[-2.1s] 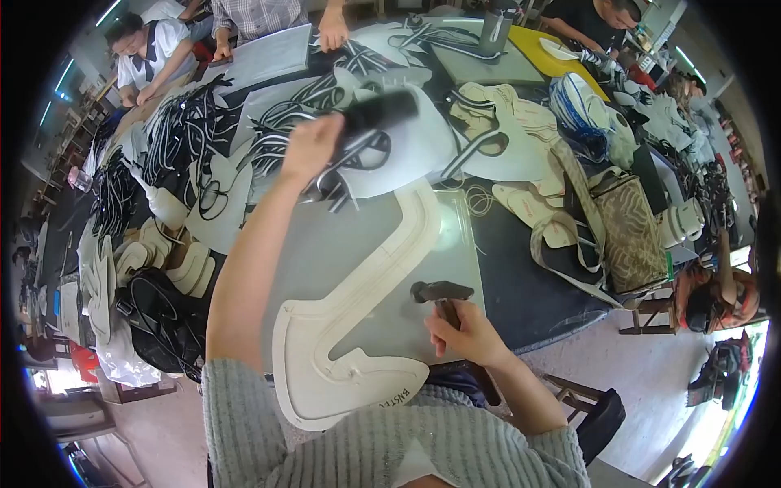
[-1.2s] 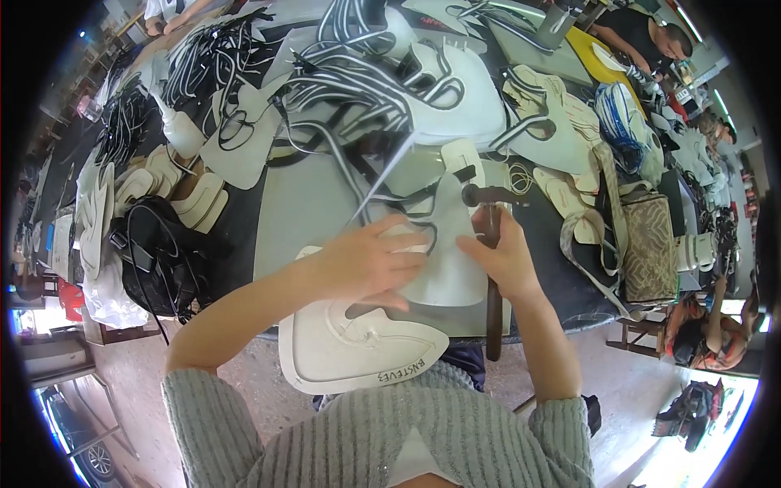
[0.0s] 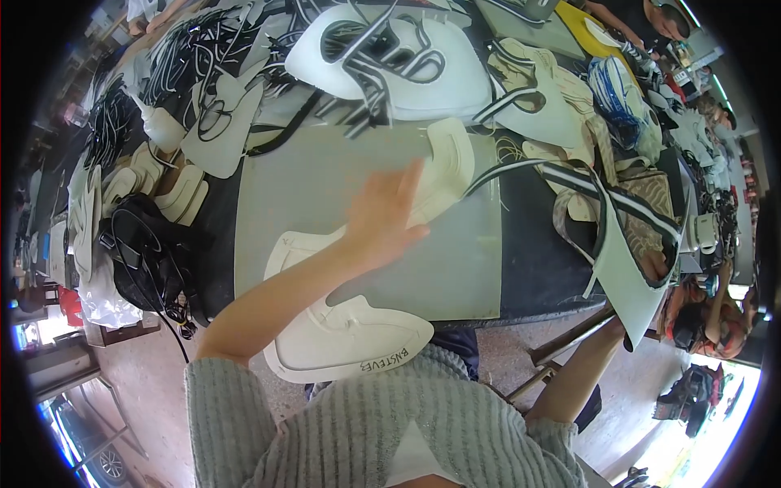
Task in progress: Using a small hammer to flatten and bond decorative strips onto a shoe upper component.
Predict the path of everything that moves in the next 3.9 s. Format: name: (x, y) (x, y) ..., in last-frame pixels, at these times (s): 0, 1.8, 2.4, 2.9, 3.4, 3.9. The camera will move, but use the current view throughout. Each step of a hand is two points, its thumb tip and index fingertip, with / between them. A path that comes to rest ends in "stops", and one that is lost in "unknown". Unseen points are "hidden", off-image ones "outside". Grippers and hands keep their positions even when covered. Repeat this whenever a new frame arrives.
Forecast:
small hammer: (592, 327) (413, 187) (412, 192) (412, 190) (414, 177) (412, 169)
cream hook-shaped template board: (332, 305) (316, 242) (318, 247) stops
white shoe upper with striped trim: (628, 287) (339, 286) (343, 289) (357, 282) (364, 275) (363, 274)
left hand: (421, 225)/(419, 156) (288, 270)/(265, 239) (283, 275)/(262, 246) (347, 300)/(335, 275) (354, 308)/(353, 273) (349, 309)/(350, 276)
right hand: (666, 270)/(664, 271) (386, 216)/(400, 187) (387, 223)/(401, 194) (389, 221)/(403, 194) (392, 199)/(407, 176) (389, 201)/(404, 163)

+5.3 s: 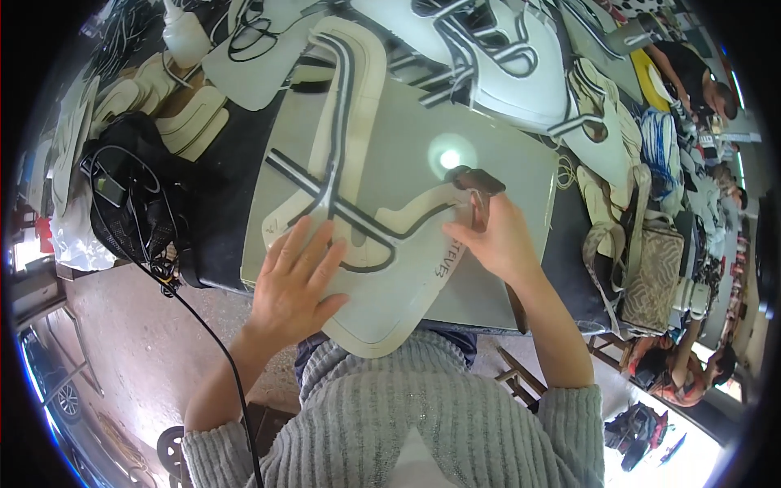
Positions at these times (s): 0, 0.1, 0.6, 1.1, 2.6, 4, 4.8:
small hammer: (478, 199) (481, 209) (467, 211) (470, 258) (484, 241) (464, 249) (456, 243)
white shoe upper with striped trim: (372, 299) (366, 308) (337, 298) (339, 301) (359, 313) (348, 306) (345, 304)
left hand: (341, 296)/(342, 242) (330, 300)/(335, 245) (411, 312)/(430, 274) (415, 264)/(429, 231) (424, 252)/(441, 234) (419, 259)/(431, 244) (414, 264)/(424, 252)
right hand: (446, 227)/(471, 183) (445, 238)/(474, 197) (449, 243)/(480, 214) (466, 271)/(482, 275) (475, 256)/(490, 257) (462, 262)/(483, 264) (458, 263)/(469, 259)

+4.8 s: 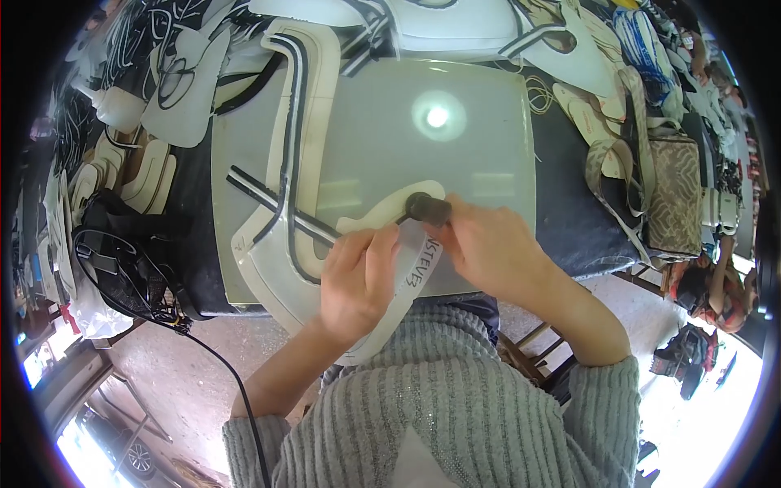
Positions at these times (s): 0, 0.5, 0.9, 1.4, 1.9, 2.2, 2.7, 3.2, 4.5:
small hammer: (428, 209) (422, 219) (417, 221) (415, 220) (408, 230) (411, 233) (433, 206) (431, 210) (399, 245)
white shoe upper with striped trim: (323, 305) (322, 307) (319, 306) (317, 309) (326, 311) (324, 312) (342, 310) (345, 314) (342, 327)
left hand: (389, 244)/(390, 230) (383, 248)/(381, 237) (386, 251)/(385, 236) (380, 260)/(381, 243) (371, 264)/(364, 244) (374, 264)/(377, 252) (375, 256)/(363, 225) (357, 258)/(359, 229) (360, 274)/(370, 259)
right hand: (435, 230)/(448, 222) (432, 234)/(441, 228) (417, 242)/(443, 236) (426, 241)/(432, 231) (415, 246)/(432, 237) (411, 249)/(426, 238) (427, 221)/(441, 216) (431, 225)/(439, 216) (399, 263)/(430, 257)

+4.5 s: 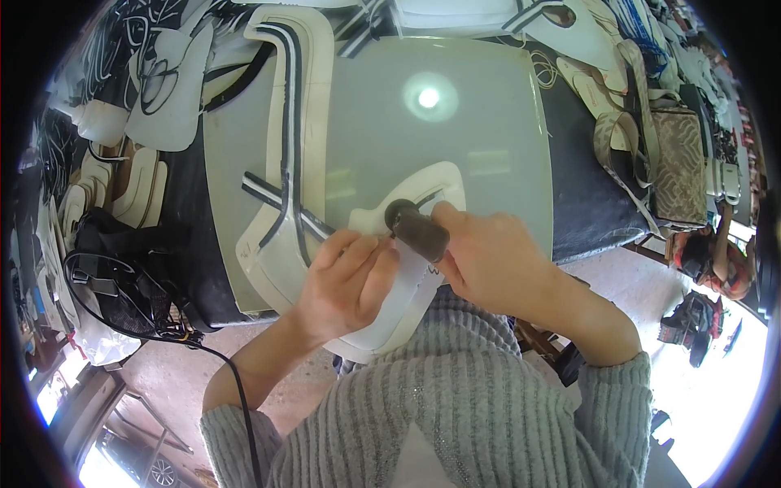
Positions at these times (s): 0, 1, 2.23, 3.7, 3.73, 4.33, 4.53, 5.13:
small hammer: (419, 231) (406, 246) (404, 255) (412, 237) (407, 241) (406, 248) (433, 230) (408, 247)
left hand: (379, 265)/(389, 249) (359, 263)/(370, 254) (351, 259)/(356, 251) (354, 264)/(364, 266) (354, 264)/(364, 265) (348, 260)/(356, 250) stops
right hand: (420, 250)/(451, 241) (412, 259)/(443, 247) (408, 268)/(438, 254) (409, 256)/(436, 246) (406, 258)/(433, 248) (410, 264)/(435, 251) (415, 260)/(436, 244) (423, 262)/(437, 248)

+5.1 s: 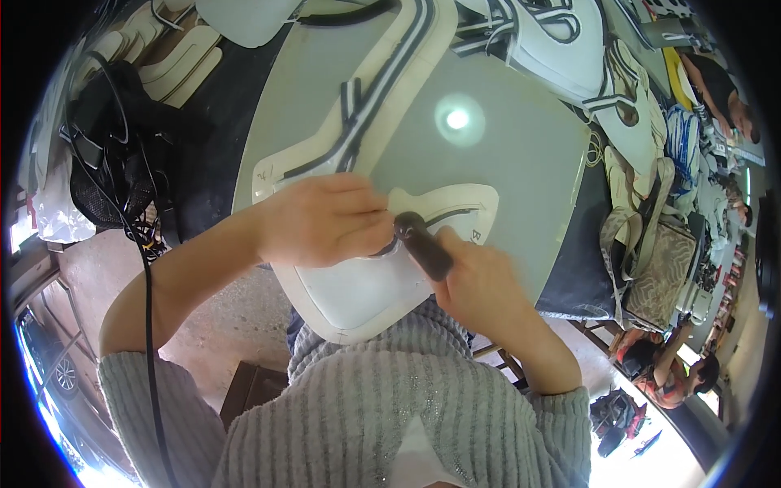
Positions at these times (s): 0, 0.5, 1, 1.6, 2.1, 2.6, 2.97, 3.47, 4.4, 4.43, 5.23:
small hammer: (423, 246) (486, 239) (479, 212) (454, 203) (541, 252) (573, 265) (483, 167) (408, 170) (426, 208) (425, 206) (420, 210)
cream hook-shaped template board: (349, 215) (349, 215) (349, 215) (338, 251) (246, 235) (420, 197) (416, 172) (404, 164) stops
white shoe upper with striped trim: (354, 290) (351, 291) (354, 290) (342, 307) (275, 288) (352, 201) (349, 156) (336, 142) stops
left hand: (363, 238)/(379, 225) (356, 237)/(372, 226) (360, 230)/(384, 220) (267, 274)/(214, 237) (194, 279)/(168, 236) (398, 106)/(428, 72) (407, 251)/(414, 207) (392, 231)/(380, 188) (390, 236)/(391, 208) (390, 234)/(389, 206) (378, 229)/(380, 191)
right hand: (430, 266)/(449, 258) (454, 262)/(476, 252) (471, 230)/(491, 230) (459, 234)/(483, 212) (500, 260)/(524, 257) (529, 272)/(541, 268) (456, 209)/(464, 184) (427, 199)/(430, 173) (426, 222)/(458, 217) (426, 222)/(459, 218) (422, 227)/(454, 226)

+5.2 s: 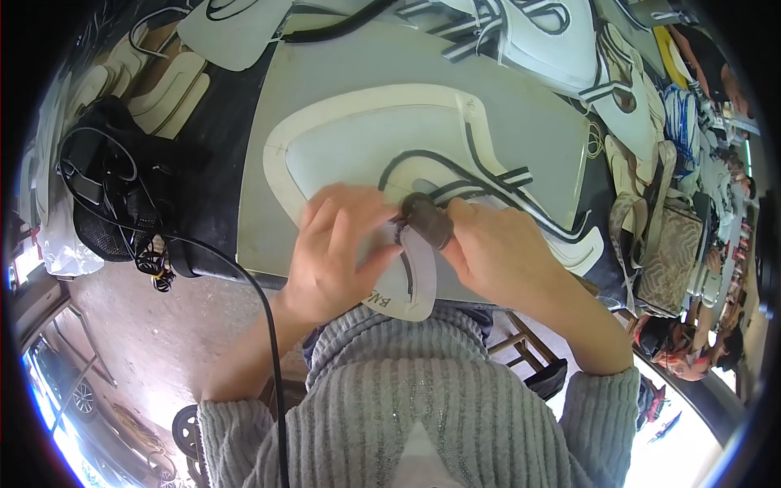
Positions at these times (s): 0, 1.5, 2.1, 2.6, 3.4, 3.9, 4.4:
small hammer: (427, 221) (418, 232) (412, 247) (420, 242) (447, 209) (499, 242) (580, 282)
cream hook-shaped template board: (406, 174) (406, 174) (406, 174) (406, 174) (406, 174) (422, 179) (417, 225)
white shoe upper with striped trim: (339, 159) (341, 164) (341, 157) (344, 161) (342, 163) (355, 157) (341, 268)
left hand: (387, 243)/(386, 206) (371, 250)/(374, 246) (377, 237)/(386, 215) (370, 259)/(379, 253) (367, 254)/(372, 251) (353, 182)/(324, 95) (278, 234)/(282, 190)
right hand: (431, 238)/(463, 234) (418, 249)/(454, 244) (415, 260)/(451, 256) (422, 255)/(454, 250) (436, 228)/(459, 226) (475, 260)/(478, 243) (536, 284)/(540, 264)

